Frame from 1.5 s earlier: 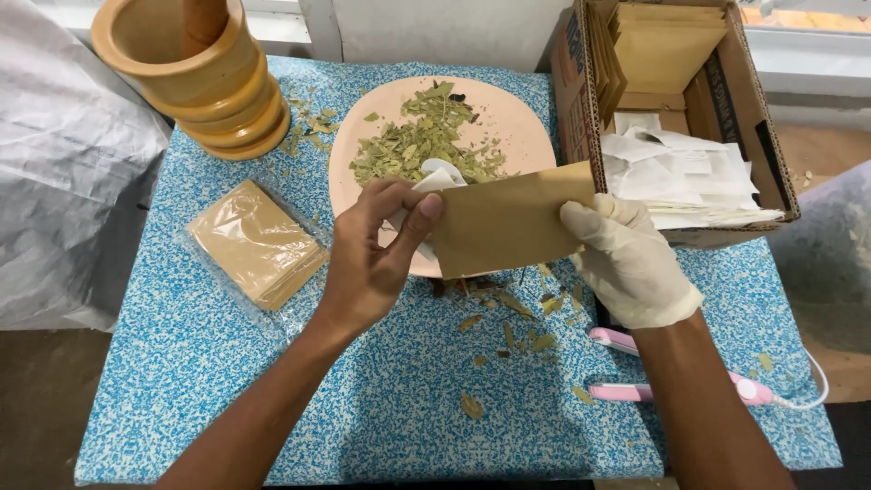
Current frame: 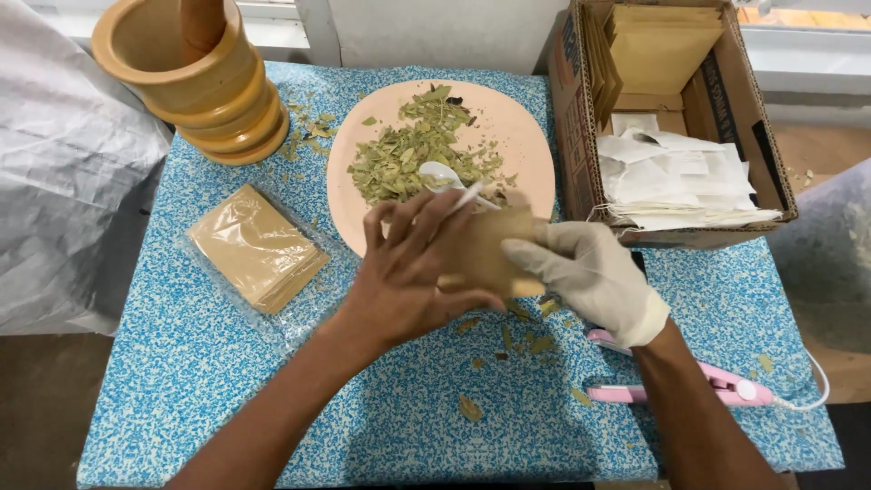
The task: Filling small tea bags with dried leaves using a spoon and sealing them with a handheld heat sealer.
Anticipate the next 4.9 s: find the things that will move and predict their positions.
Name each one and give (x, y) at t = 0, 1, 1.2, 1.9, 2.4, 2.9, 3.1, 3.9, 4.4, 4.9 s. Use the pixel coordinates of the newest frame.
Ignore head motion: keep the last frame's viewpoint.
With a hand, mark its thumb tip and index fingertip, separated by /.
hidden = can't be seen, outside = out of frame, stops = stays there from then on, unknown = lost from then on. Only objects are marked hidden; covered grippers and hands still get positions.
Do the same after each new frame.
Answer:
brown kraft paper pouch: (483, 249) (462, 247) (464, 248) (475, 238) (511, 223) (495, 230) stops
filled white tea bag: (467, 199) (465, 196) (466, 197) (453, 188) (402, 146) (428, 181) stops
left hand: (503, 318)/(467, 203) (490, 297)/(451, 207) (493, 296)/(457, 207) (491, 304)/(451, 194) (442, 212)/(398, 159) (428, 203)/(428, 221) (426, 202)/(428, 219) (416, 196)/(421, 209) (421, 199)/(423, 212) (430, 201)/(425, 208)
right hand: (514, 250)/(496, 240) (520, 245)/(495, 223) (510, 253)/(482, 231) (526, 251)/(497, 243) (555, 223)/(551, 240) (526, 243)/(507, 222) (535, 239)/(512, 224) (545, 239)/(515, 226) (542, 226)/(522, 232) (551, 224)/(529, 233)

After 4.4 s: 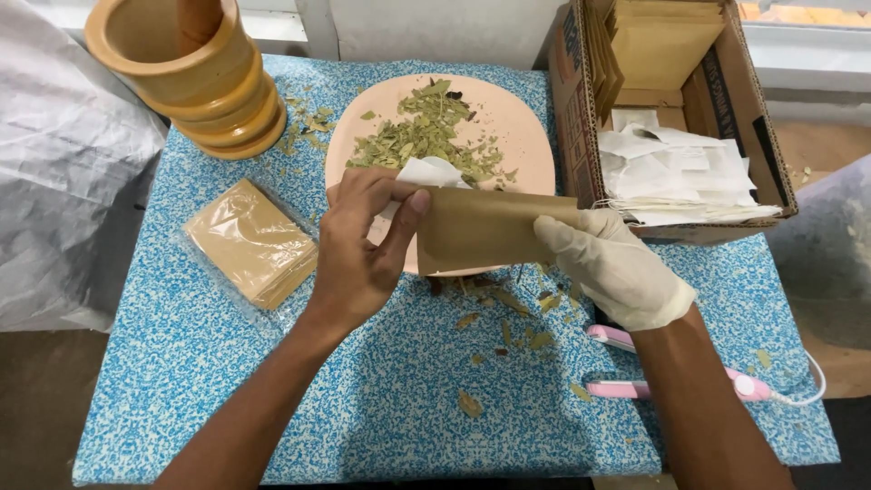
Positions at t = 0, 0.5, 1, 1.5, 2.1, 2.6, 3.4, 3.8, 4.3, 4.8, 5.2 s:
brown kraft paper pouch: (494, 230) (496, 227) (489, 227) (492, 228) (473, 264) (471, 274) (457, 261) (454, 256) (469, 285) (449, 248) (453, 244)
filled white tea bag: (426, 176) (425, 178) (422, 175) (423, 175) (494, 199) (501, 222) (490, 209) (486, 204) (512, 238) (551, 200) (532, 207)
left hand: (421, 195)/(424, 208) (430, 197)/(426, 204) (427, 194)/(422, 203) (436, 199)/(426, 201) (500, 332)/(486, 213) (487, 320)/(494, 237) (478, 299)/(478, 225) (484, 293)/(470, 217) (484, 324)/(493, 258) (487, 282)/(460, 201) (495, 276)/(455, 201)
right hand: (543, 223)/(522, 229) (552, 221)/(529, 230) (556, 226)/(525, 233) (548, 221)/(505, 215) (524, 271)/(479, 259) (493, 281)/(453, 270) (526, 279)/(469, 257) (532, 207)/(533, 182) (496, 236)/(486, 206) (545, 201)/(551, 187) (523, 212)/(543, 199)

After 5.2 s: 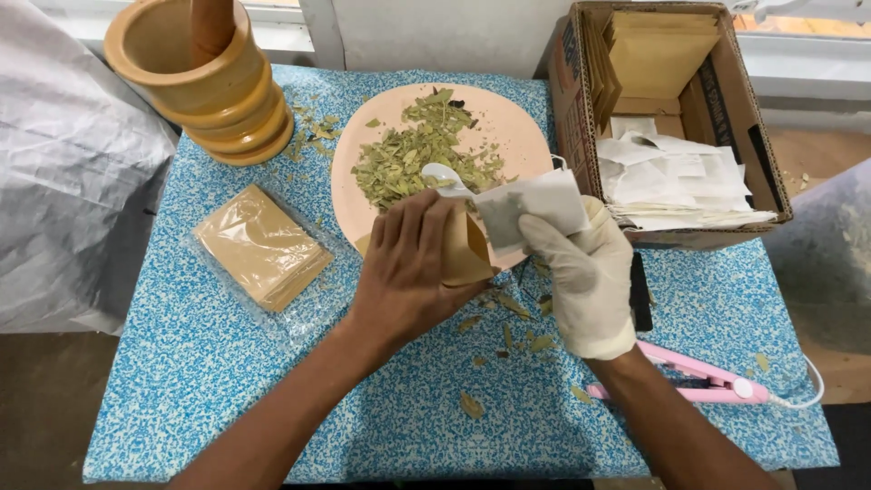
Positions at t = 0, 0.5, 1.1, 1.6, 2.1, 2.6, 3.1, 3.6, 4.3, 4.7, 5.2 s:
brown kraft paper pouch: (453, 249) (447, 246) (446, 243) (451, 244) (449, 256) (468, 293) (493, 298) (487, 307) (491, 311) stops
filled white tea bag: (529, 212) (511, 226) (509, 231) (509, 232) (507, 252) (520, 292) hidden hidden hidden hidden hidden
left hand: (495, 280)/(455, 207) (496, 262)/(439, 202) (487, 262)/(435, 195) (492, 263)/(448, 197) (487, 296)/(465, 210) (487, 349)/(498, 250) (513, 350)/(524, 265) (508, 357)/(521, 263) (515, 358)/(516, 269) (519, 368)/(525, 271) (518, 370)/(525, 273)
right hand: (521, 217)/(540, 204) (499, 234)/(526, 222) (497, 238)/(524, 230) (486, 231)/(521, 204) (518, 311)/(531, 204) (520, 305)/(512, 296) (563, 327)/(574, 252) (545, 268)/(518, 250) (502, 329)/(494, 252) (493, 333)/(476, 251) (499, 357)/(491, 243)

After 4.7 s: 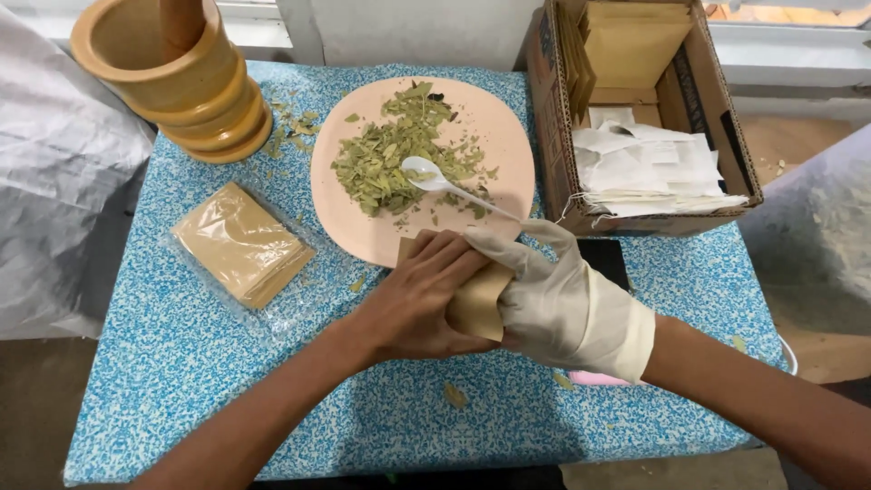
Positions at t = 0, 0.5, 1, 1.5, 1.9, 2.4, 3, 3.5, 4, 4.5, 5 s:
brown kraft paper pouch: (474, 299) (473, 300) (479, 300) (477, 306) (477, 302) (472, 299) (466, 296) (469, 296) (470, 297) (473, 296) (465, 268)
left hand: (499, 355)/(503, 260) (499, 357)/(503, 261) (504, 365)/(508, 250) (501, 358)/(503, 260) (500, 362)/(498, 254) (495, 358)/(495, 247) (493, 355)/(491, 245) (495, 359)/(491, 243) (496, 358)/(495, 247) (496, 359)/(493, 244) (487, 318)/(472, 219)
right hand: (471, 321)/(453, 241) (479, 344)/(468, 233) (495, 316)/(502, 242) (477, 338)/(460, 240) (491, 346)/(476, 242) (501, 312)/(505, 306) (496, 322)/(510, 317) (520, 284)/(520, 271) (509, 315)/(526, 311) (527, 344)/(503, 326) (487, 294)/(520, 229)

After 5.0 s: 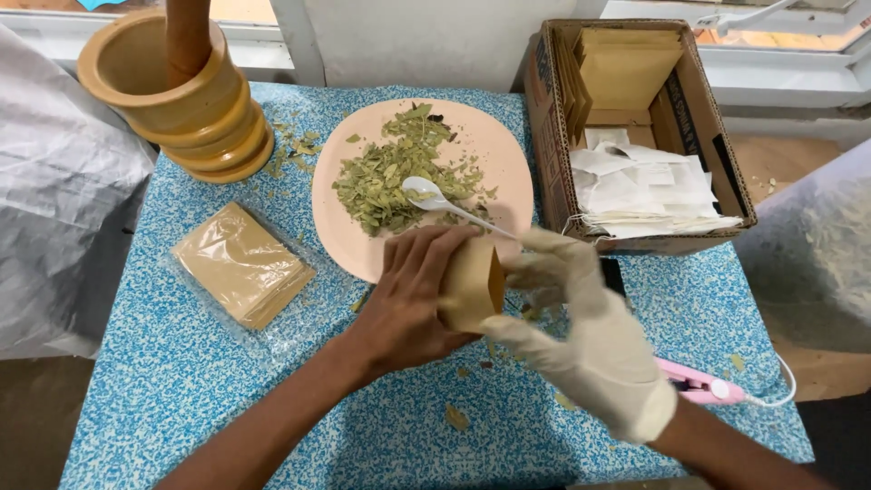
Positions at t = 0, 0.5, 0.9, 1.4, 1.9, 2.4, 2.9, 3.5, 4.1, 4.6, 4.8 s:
brown kraft paper pouch: (465, 284) (475, 260) (470, 262) (474, 288) (472, 299) (474, 291) (472, 288) (478, 281) (477, 283) (472, 300) (471, 301)
pink handheld heat sealer: (687, 382) (687, 382) (687, 382) (687, 382) (687, 382) (687, 382) (687, 382) (662, 383) (657, 339) (573, 269) (550, 265)
left hand: (488, 334)/(472, 237) (479, 285)/(455, 204) (474, 262)/(463, 235) (470, 261)/(467, 267) (472, 255)/(469, 279) (468, 261)/(466, 267) (458, 260)/(451, 257) (453, 256)/(457, 246) (454, 256)/(458, 246) (460, 267)/(465, 251) (460, 268)/(469, 251)
right hand: (489, 314)/(520, 248) (505, 254)/(510, 203) (452, 288)/(462, 257) (446, 285)/(457, 267) (472, 267)/(480, 259) (493, 254)/(494, 248) (506, 257)/(502, 250) (614, 432)/(623, 329) (608, 373)/(613, 296) (520, 302)/(509, 212) (506, 293)/(497, 212)

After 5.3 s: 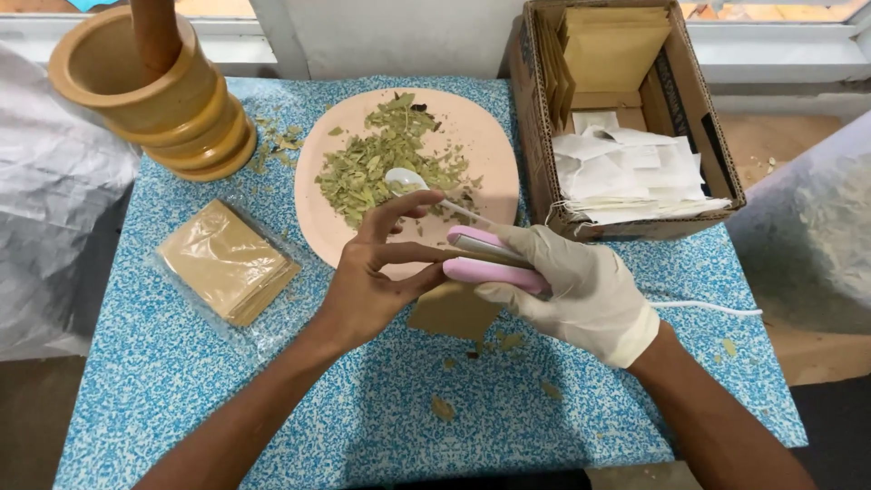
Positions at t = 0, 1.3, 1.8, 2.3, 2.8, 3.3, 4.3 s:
brown kraft paper pouch: (456, 302) (460, 300) (473, 287) (469, 286) (469, 284) (476, 274) (474, 268)
pink handheld heat sealer: (506, 264) (507, 265) (511, 248) (513, 250) (516, 245) (527, 244) (525, 250)
left hand: (449, 270)/(458, 255) (451, 273)/(463, 252) (458, 278)/(467, 262) (455, 273)/(465, 260) (457, 275)/(460, 270) (467, 280)/(457, 279) (455, 275)/(461, 266)
right hand: (480, 286)/(469, 221) (482, 291)/(471, 235) (499, 270)/(496, 237) (502, 268)/(503, 236) (503, 266)/(504, 234) (507, 255)/(515, 226) (502, 267)/(513, 234)

